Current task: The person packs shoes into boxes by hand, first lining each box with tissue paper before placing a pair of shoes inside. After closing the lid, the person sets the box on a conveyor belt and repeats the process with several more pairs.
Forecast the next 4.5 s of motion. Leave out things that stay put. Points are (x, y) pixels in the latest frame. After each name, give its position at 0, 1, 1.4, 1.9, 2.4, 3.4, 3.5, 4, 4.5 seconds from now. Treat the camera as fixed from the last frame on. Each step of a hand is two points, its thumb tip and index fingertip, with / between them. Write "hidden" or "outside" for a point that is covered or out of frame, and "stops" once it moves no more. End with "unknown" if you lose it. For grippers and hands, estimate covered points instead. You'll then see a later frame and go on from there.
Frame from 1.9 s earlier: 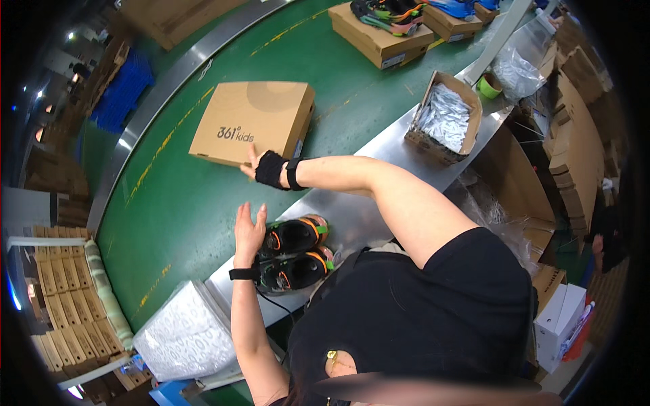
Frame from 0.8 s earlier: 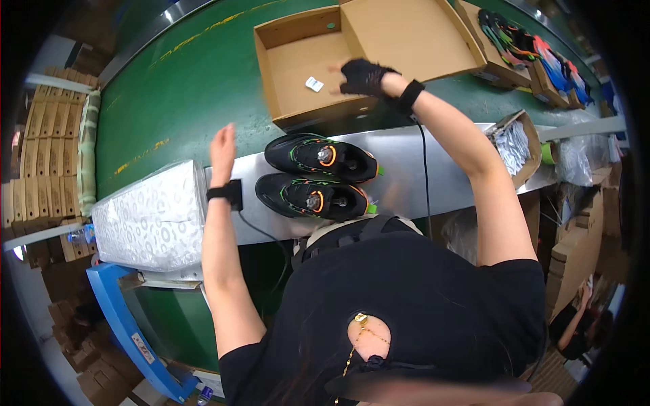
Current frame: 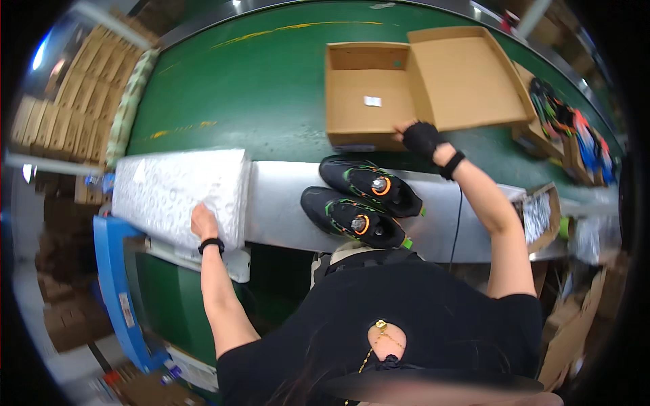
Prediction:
brown 361° kids shoebox: (408, 91) (371, 87) stops
black and green sneaker: (353, 218) (353, 218) (353, 218) (344, 213) (368, 87) (319, 137) stops
black and green sneaker: (372, 185) (372, 185) (372, 185) (372, 185) (372, 185) (372, 185) (378, 189) (327, 134) (328, 93)
white patterned tissue sheet: (183, 195) (412, 74) (442, 91) (422, 93) (405, 78) (380, 79) stops
left hand: (203, 206)/(201, 209) (374, 123)/(361, 95) (303, 116)/(293, 122) (309, 116)/(312, 116) (270, 100)/(271, 99) (358, 155)/(352, 134) (360, 193)/(361, 154) (323, 148)/(322, 130) (324, 71)/(334, 80)
right hand: (396, 138)/(398, 134) (532, 99)/(536, 110) (542, 134)/(566, 150) (386, 234)/(389, 232) (380, 119)/(382, 117) (442, 187)/(441, 182) (423, 187)/(420, 184) (398, 118)/(392, 106) (427, 130)/(436, 113)

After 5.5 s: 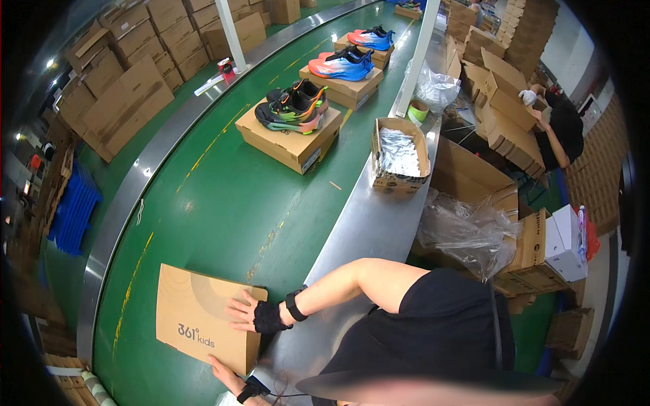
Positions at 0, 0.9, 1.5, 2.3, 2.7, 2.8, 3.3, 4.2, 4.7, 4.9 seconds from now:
brown 361° kids shoebox: (208, 317) outside hidden hidden hidden hidden hidden hidden hidden hidden
brown 361° kids shoebox: (288, 137) (291, 139) (273, 249) (246, 288) (246, 288) (246, 288) (232, 261) (248, 218) (261, 220) (257, 219)
black and green sneaker: (287, 115) (287, 115) (287, 115) (225, 289) (232, 292) (231, 293) (285, 302) (361, 292) stops
black and green sneaker: (300, 97) (300, 97) (300, 97) (235, 253) (238, 257) (238, 259) (256, 265) (329, 278) stops
left hand: (210, 357)/(214, 352) outside (247, 346)/(235, 342) (191, 276)/(188, 278) (199, 300)/(196, 296) (211, 331)/(219, 329) (230, 314)/(233, 306) (230, 278)/(207, 276) (258, 303)/(243, 300) (246, 325)/(233, 323)
right hand: (247, 327)/(230, 325) (297, 145)/(303, 151) (290, 314)/(291, 315) (211, 242)/(206, 236) (228, 249)/(220, 241) (240, 261)/(228, 245) (303, 275)/(280, 285) (285, 192)/(275, 158) (373, 161)/(377, 160) (374, 167)/(370, 161)

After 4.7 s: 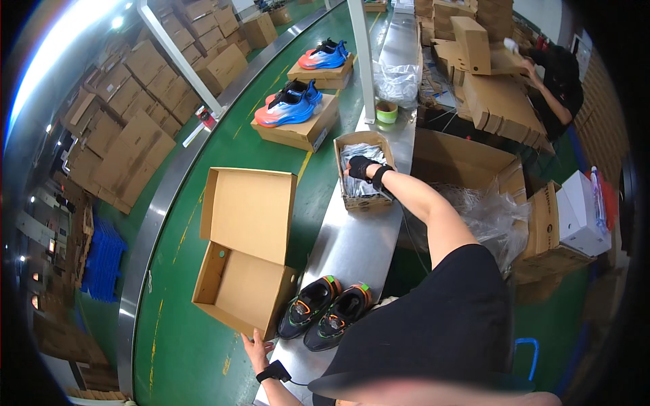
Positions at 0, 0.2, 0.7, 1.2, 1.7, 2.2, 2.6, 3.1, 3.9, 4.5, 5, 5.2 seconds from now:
black and green sneaker: (338, 317) (338, 317) (338, 317) (338, 317) (338, 317) (338, 317) (338, 317) (318, 329) (254, 328) stops
black and green sneaker: (310, 306) (310, 306) (310, 306) (310, 306) (310, 306) (310, 306) (310, 306) (310, 306) (310, 306) (299, 320) (229, 339) (218, 319)
small white desiccant packet: hidden hidden (295, 172) (249, 340) (249, 340) (249, 340) (249, 340) hidden hidden hidden hidden hidden
white patterned tissue sheet: hidden hidden hidden outside outside (221, 278) (233, 265) (237, 273) (218, 270) (209, 285) stops
left hand: (255, 331)/(245, 329) (248, 350)/(240, 348) outside outside (196, 381)/(194, 375) (248, 330)/(228, 329) (227, 347)/(245, 351) (244, 353)/(244, 349) (247, 302)/(236, 300) (305, 335)/(274, 317) (234, 352)/(227, 347) (200, 321)/(212, 311)
right hand: (345, 180)/(352, 177) (349, 185)/(345, 179) (304, 161)/(304, 163) (286, 327)/(278, 328) (238, 381)/(218, 365) (271, 143)/(280, 126) (298, 160)/(305, 130) (355, 319)/(354, 307) (278, 301)/(264, 290) (308, 318)/(274, 308) (228, 279)/(221, 253) (283, 307)/(271, 300)

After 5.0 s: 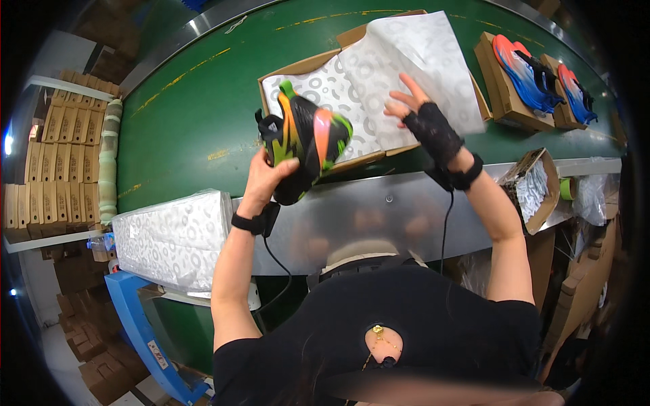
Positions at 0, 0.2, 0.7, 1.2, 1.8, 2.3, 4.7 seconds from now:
brown 361° kids shoebox: (366, 101) (366, 101) (344, 94) (308, 119) (247, 141) hidden hidden
black and green sneaker: (302, 142) (309, 111) (310, 94) hidden hidden hidden hidden
brown 361° kids shoebox: (510, 91) (510, 91) (510, 91) (510, 91) (510, 91) (491, 96) (400, 105)
orange and blue sneaker: (521, 75) (521, 75) (521, 75) (521, 75) (521, 75) (521, 75) (401, 243)
orange and blue sneaker: (537, 74) (537, 74) (537, 74) (537, 74) (537, 74) (537, 74) (411, 204)
left hand: (296, 163)/(289, 145) (293, 95)/(312, 98) (276, 102)/(301, 109) (284, 157)/(287, 167) (197, 204)/(204, 187) (177, 244)/(185, 239) (370, 95)/(365, 106)
right hand: (393, 105)/(404, 77) (391, 183)/(383, 162) (376, 142)/(391, 116) (368, 155)/(352, 140) (428, 101)/(444, 82) (472, 97)/(471, 107) (420, 211)/(413, 193)

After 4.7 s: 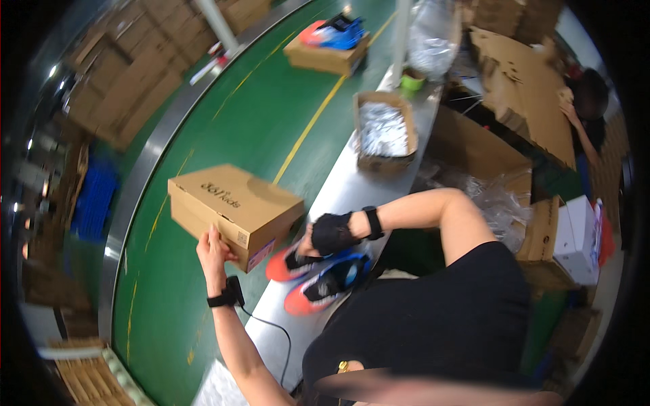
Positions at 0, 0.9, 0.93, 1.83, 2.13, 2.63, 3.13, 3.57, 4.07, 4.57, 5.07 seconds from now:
brown 361° kids shoebox: (236, 213) (245, 208) stops
white patterned tissue sheet: hidden hidden hidden outside outside outside (186, 381) (217, 246) (256, 206) (241, 213) (230, 208)
left hand: (214, 230)/(221, 237) (236, 290)/(224, 278) (237, 287)/(225, 275) outside (256, 405)/outside outside (163, 350)/(169, 344) (219, 249)/(196, 245) (220, 303)/(234, 303) (227, 285)/(228, 283) (227, 288)/(226, 285)
right hand: (316, 254)/(300, 250) (367, 148)/(369, 147) (367, 155)/(369, 156) (208, 206)/(229, 206) (248, 250)/(249, 247) (247, 240)/(246, 238) (225, 317)/(216, 313) (251, 119)/(251, 122) (325, 111)/(326, 104) (353, 252)/(356, 250) (382, 218)/(376, 213)

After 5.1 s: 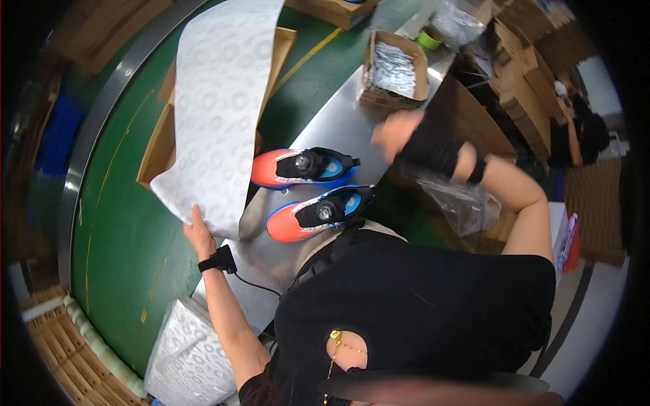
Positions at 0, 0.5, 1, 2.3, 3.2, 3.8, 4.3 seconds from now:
brown 361° kids shoebox: (168, 127) (168, 127) (168, 127) (168, 127) (176, 195) (182, 193) (143, 333)
orange and blue sneaker: (319, 213) (235, 208) (218, 218) hidden hidden hidden hidden
orange and blue sneaker: (303, 168) (303, 168) (303, 168) (166, 198) hidden hidden hidden
white patterned tissue sheet: (218, 112) (199, 130) (190, 126) (200, 109) hidden hidden hidden
left hand: (197, 204)/(196, 202) (165, 227)/(165, 227) (146, 197)/(157, 190) (155, 204)/(169, 196) (162, 239)/(172, 233) (159, 231)/(170, 213) (187, 328)/(191, 306)
right hand: (398, 148)/(392, 141) (269, 207)/(246, 181) (190, 203)/(182, 188) (249, 160)/(249, 161) (215, 192)/(200, 186) (229, 194)/(213, 183) (409, 64)/(419, 60)

